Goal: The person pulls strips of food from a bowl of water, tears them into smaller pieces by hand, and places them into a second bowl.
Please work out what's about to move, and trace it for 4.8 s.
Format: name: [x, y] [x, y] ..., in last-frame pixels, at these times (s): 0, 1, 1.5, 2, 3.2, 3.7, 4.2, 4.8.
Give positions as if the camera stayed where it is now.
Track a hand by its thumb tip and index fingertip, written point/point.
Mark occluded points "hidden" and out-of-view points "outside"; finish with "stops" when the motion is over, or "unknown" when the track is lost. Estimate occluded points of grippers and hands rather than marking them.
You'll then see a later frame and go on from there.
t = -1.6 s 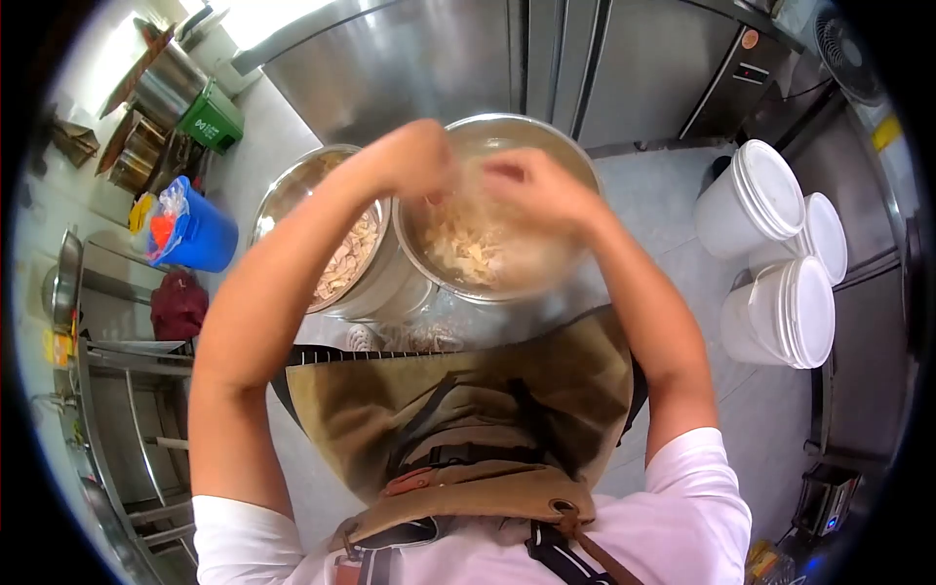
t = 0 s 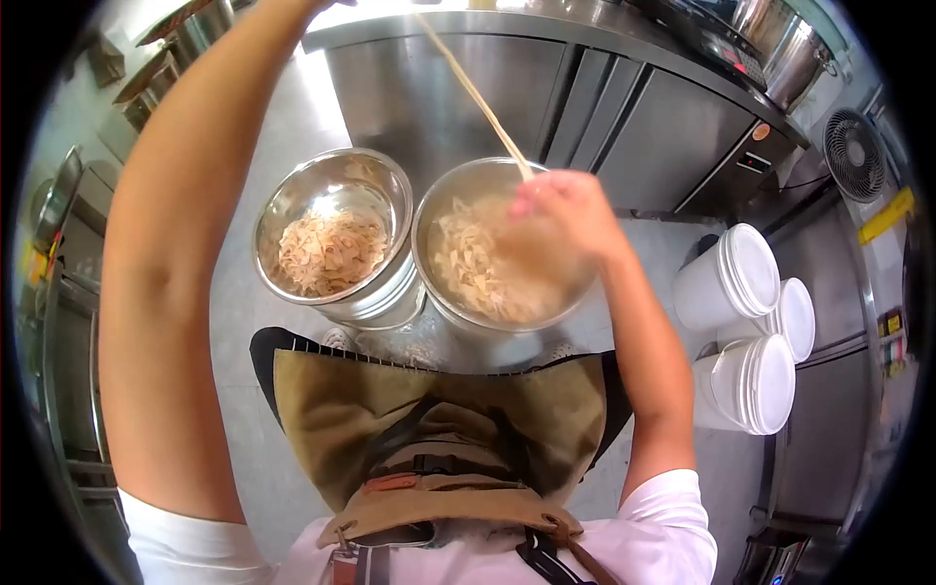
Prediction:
long pale food strip: [480, 102] [518, 180] [491, 237] [512, 255] [491, 281] [483, 283] [403, 278] [418, 190]
left hand: outside [522, 127]/[519, 132] [471, 227]/[472, 238] [499, 263]/[498, 269] [503, 302]/[506, 311] [477, 299]/[476, 314] [383, 269]/[375, 281] [401, 192]/[396, 191]
right hand: [537, 175]/[522, 181] [511, 155]/[498, 158] [516, 246]/[507, 251] [518, 271]/[504, 260] [505, 312]/[505, 309] [533, 284]/[528, 288] [407, 354]/[407, 353] [442, 175]/[432, 176]

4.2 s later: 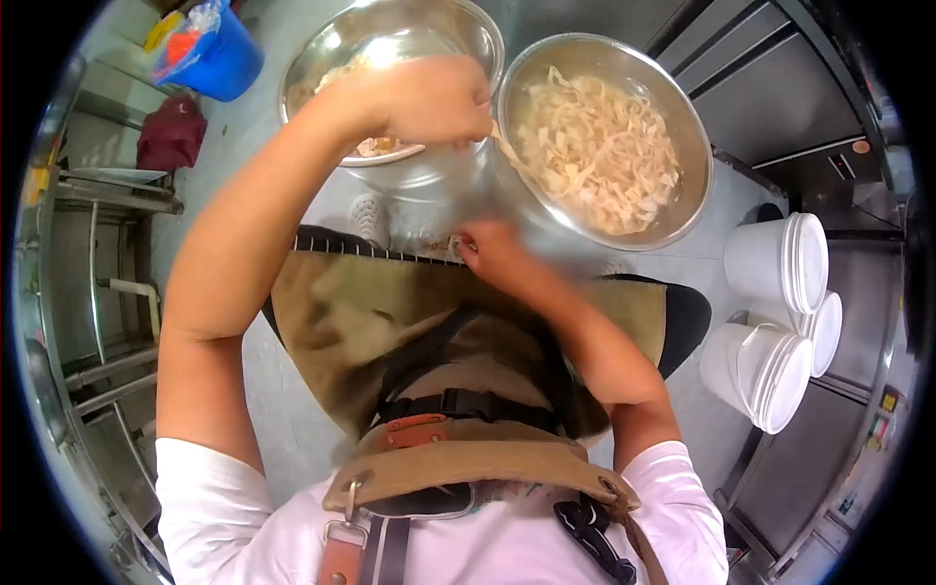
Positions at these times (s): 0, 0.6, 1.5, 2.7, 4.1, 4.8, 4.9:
long pale food strip: [506, 148] [583, 28] hidden hidden outside hidden hidden
left hand: [480, 129]/[461, 144] [564, 19]/[551, 17] unknown
right hand: [465, 243]/[464, 242] [622, 21]/[597, 20] unknown

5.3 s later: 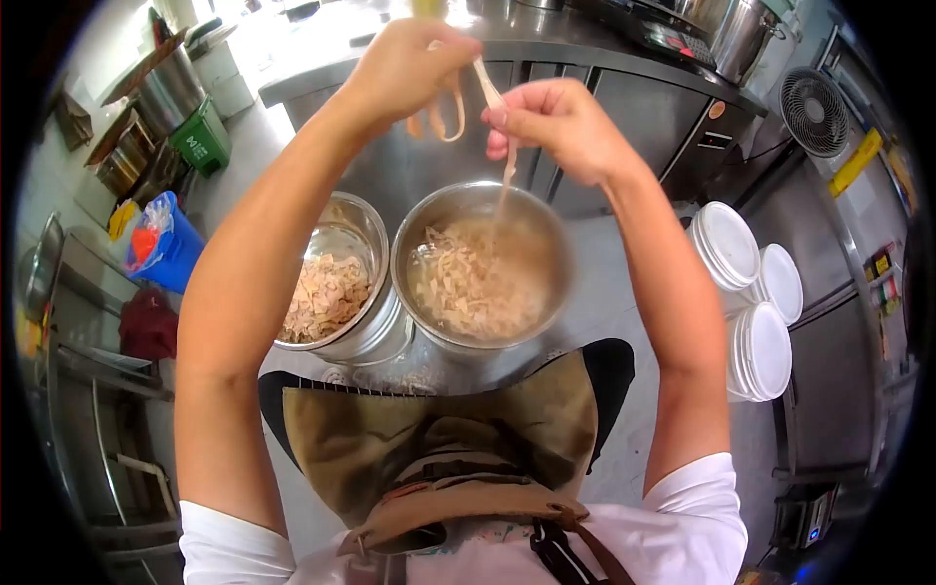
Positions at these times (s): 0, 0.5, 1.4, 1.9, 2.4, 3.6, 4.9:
long pale food strip: [487, 88] [430, 151] [440, 218] [446, 211] [402, 196] [457, 258] [458, 263]
left hand: [481, 47]/[466, 64] [379, 102]/[387, 119] [451, 183]/[445, 193] [441, 193]/[443, 192] [373, 159]/[380, 153] [446, 237]/[439, 248] [477, 264]/[465, 264]
right hand: [497, 114]/[489, 122] [492, 197]/[485, 204] [484, 245]/[477, 244] [453, 230]/[443, 232] [477, 255]/[466, 261] [489, 264]/[482, 270] [489, 280]/[478, 266]

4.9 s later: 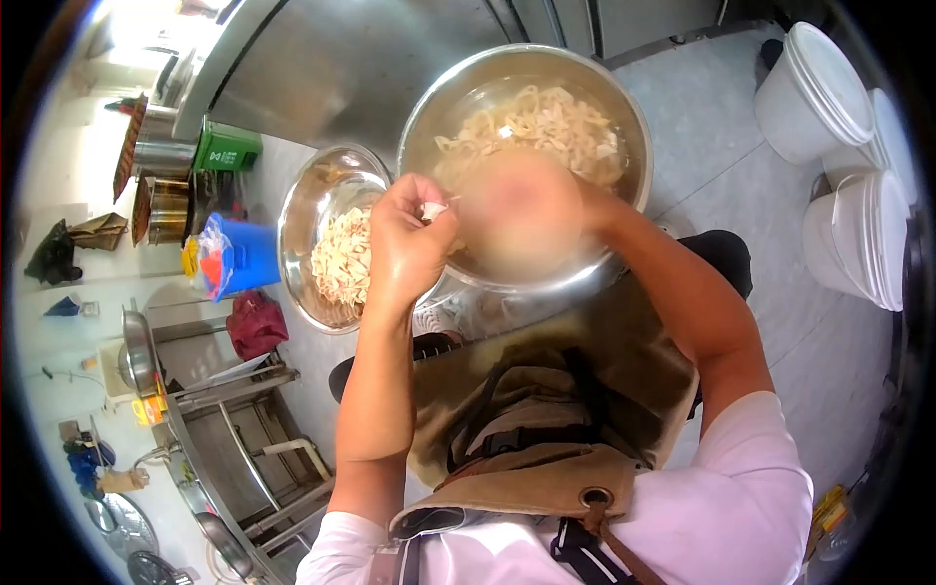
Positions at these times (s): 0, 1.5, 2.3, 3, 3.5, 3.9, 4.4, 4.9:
long pale food strip: [434, 212] [456, 194] [483, 219] [478, 250] [495, 249] [480, 239] [491, 229] [488, 242]
left hand: [463, 202]/[444, 211] [429, 191]/[395, 199] [476, 198]/[477, 188] [482, 226]/[501, 215] [506, 234]/[522, 223] [498, 234]/[511, 229] [507, 231]/[507, 231] [496, 221]/[500, 225]
right hand: [494, 217]/[472, 199] [515, 203]/[507, 212] [532, 171]/[515, 174] [527, 203]/[529, 207] [516, 233]/[525, 226] [516, 232]/[520, 220] [522, 236]/[520, 234] [519, 223]/[517, 225]

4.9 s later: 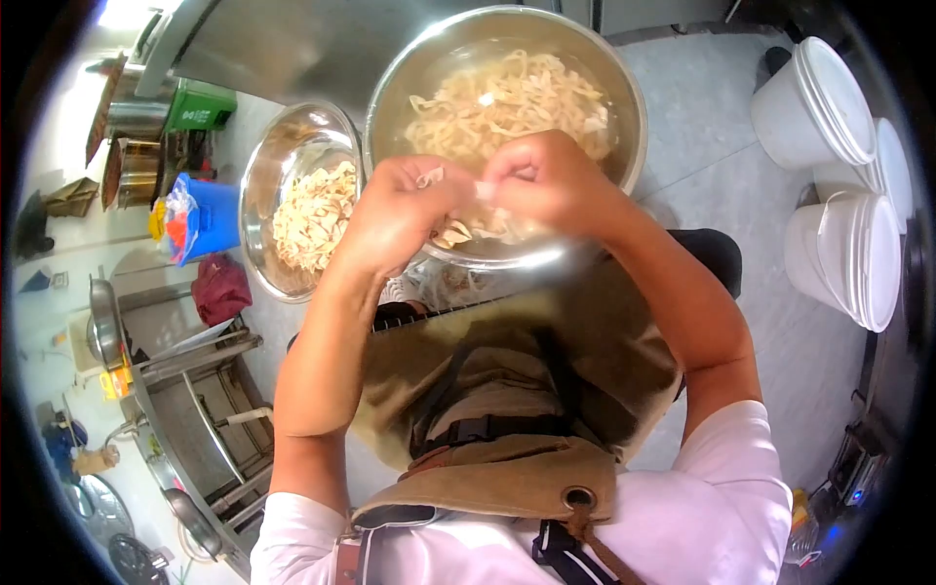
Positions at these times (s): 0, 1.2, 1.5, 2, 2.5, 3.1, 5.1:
long pale food strip: [456, 212] [457, 215] [446, 237] [438, 223] [355, 221] [254, 227] hidden
left hand: [467, 188]/[472, 193] [465, 195]/[475, 194] [443, 193]/[466, 187] [439, 183]/[447, 181] [309, 175]/[317, 172] [257, 221]/[254, 215] unknown
right hand: [493, 193]/[491, 194] [485, 193]/[482, 177] [499, 172]/[498, 163] [531, 125]/[526, 134] [582, 79]/[573, 83] [437, 294]/[439, 290] unknown

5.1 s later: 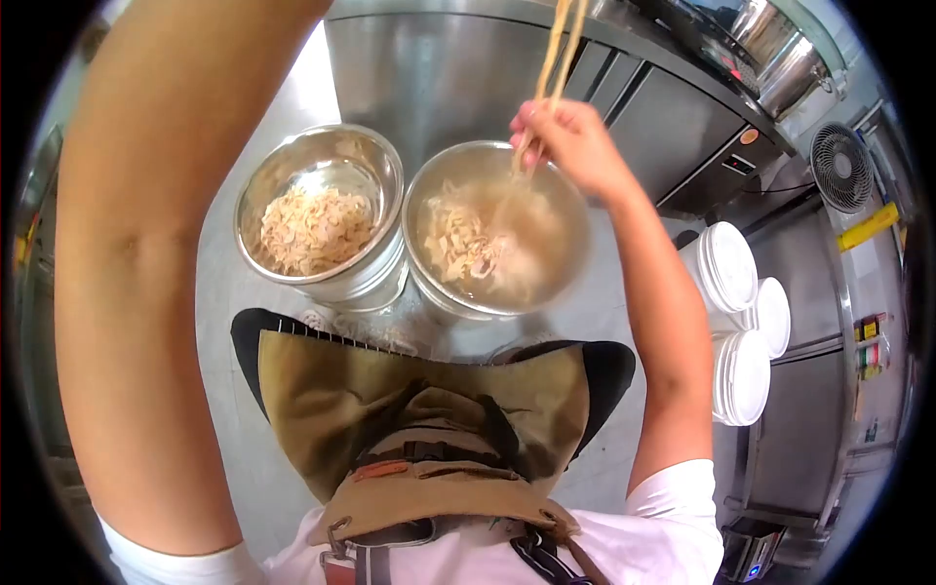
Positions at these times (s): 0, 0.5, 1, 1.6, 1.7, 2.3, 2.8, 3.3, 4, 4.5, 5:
long pale food strip: hidden [575, 59] [533, 146] [498, 220] [496, 225] [504, 190] [519, 195] [514, 176] [517, 178] [520, 182] [527, 174]

